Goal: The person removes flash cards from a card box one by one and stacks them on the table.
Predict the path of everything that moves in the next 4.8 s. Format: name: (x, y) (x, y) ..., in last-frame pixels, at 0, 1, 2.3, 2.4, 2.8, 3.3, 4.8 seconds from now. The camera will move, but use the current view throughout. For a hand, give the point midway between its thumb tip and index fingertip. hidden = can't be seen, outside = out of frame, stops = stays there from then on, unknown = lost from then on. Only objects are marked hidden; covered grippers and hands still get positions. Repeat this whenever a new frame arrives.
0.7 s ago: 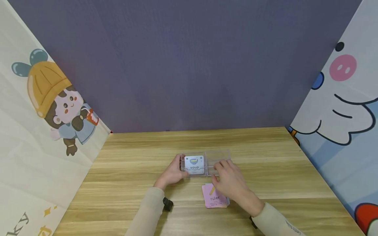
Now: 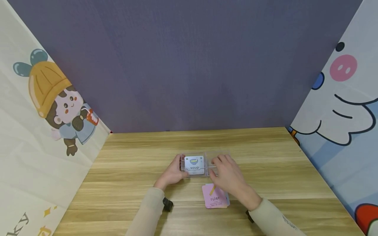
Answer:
right hand: (213, 169) (208, 162) (204, 158) (203, 158) (202, 158) (201, 158) (200, 162)

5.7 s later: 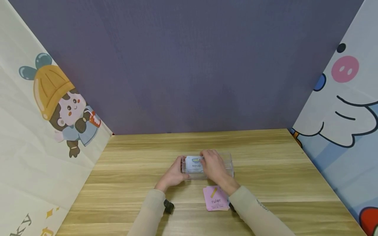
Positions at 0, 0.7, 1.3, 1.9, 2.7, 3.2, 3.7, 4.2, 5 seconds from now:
pale blue soup flash card: (196, 165) (196, 162) (198, 160) (199, 160) (201, 163) (202, 164) (204, 166) (206, 167) (211, 169)
right hand: (202, 160) (202, 156) (204, 153) (205, 153) (207, 155) (208, 156) (210, 158) (213, 160) (218, 162)

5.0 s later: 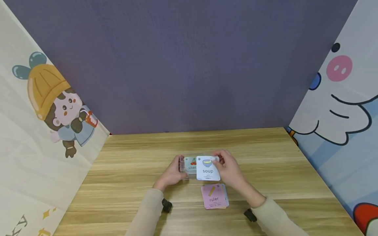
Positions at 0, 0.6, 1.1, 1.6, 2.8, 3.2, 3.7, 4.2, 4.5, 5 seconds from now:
pale blue soup flash card: (208, 168) (210, 171) (210, 175) (211, 178) (212, 186) (213, 187) (213, 190) (213, 194) stops
right hand: (215, 160) (217, 163) (218, 166) (218, 170) (218, 178) (218, 179) (217, 182) (217, 185) stops

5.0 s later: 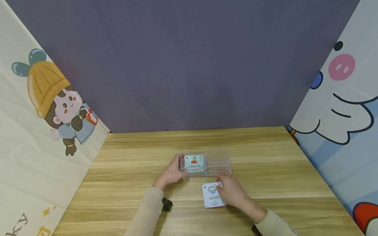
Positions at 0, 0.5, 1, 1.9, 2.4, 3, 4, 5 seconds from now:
right hand: (218, 187) (219, 187) (219, 188) (216, 179) (215, 176) (212, 172) (209, 165) (207, 160)

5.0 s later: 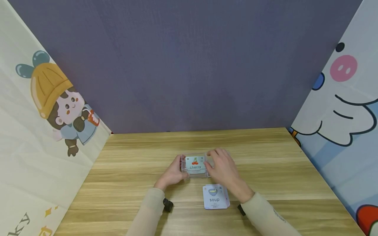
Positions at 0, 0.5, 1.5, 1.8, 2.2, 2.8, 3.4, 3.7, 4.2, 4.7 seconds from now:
right hand: (208, 161) (206, 159) (205, 159) (204, 159) (203, 159) (202, 161) (203, 161) (202, 160) (203, 156) (204, 154)

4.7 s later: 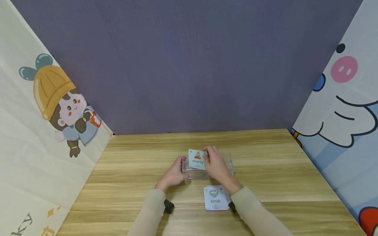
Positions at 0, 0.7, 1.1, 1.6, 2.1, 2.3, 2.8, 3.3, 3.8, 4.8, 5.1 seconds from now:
mint green cherry flash card: (198, 159) (199, 161) (199, 162) (202, 161) (204, 162) (203, 163) (204, 166) (206, 168) (209, 171) (213, 177) (213, 181)
right hand: (205, 155) (205, 154) (206, 154) (209, 154) (211, 155) (211, 155) (212, 158) (215, 160) (218, 162) (221, 169) (221, 172)

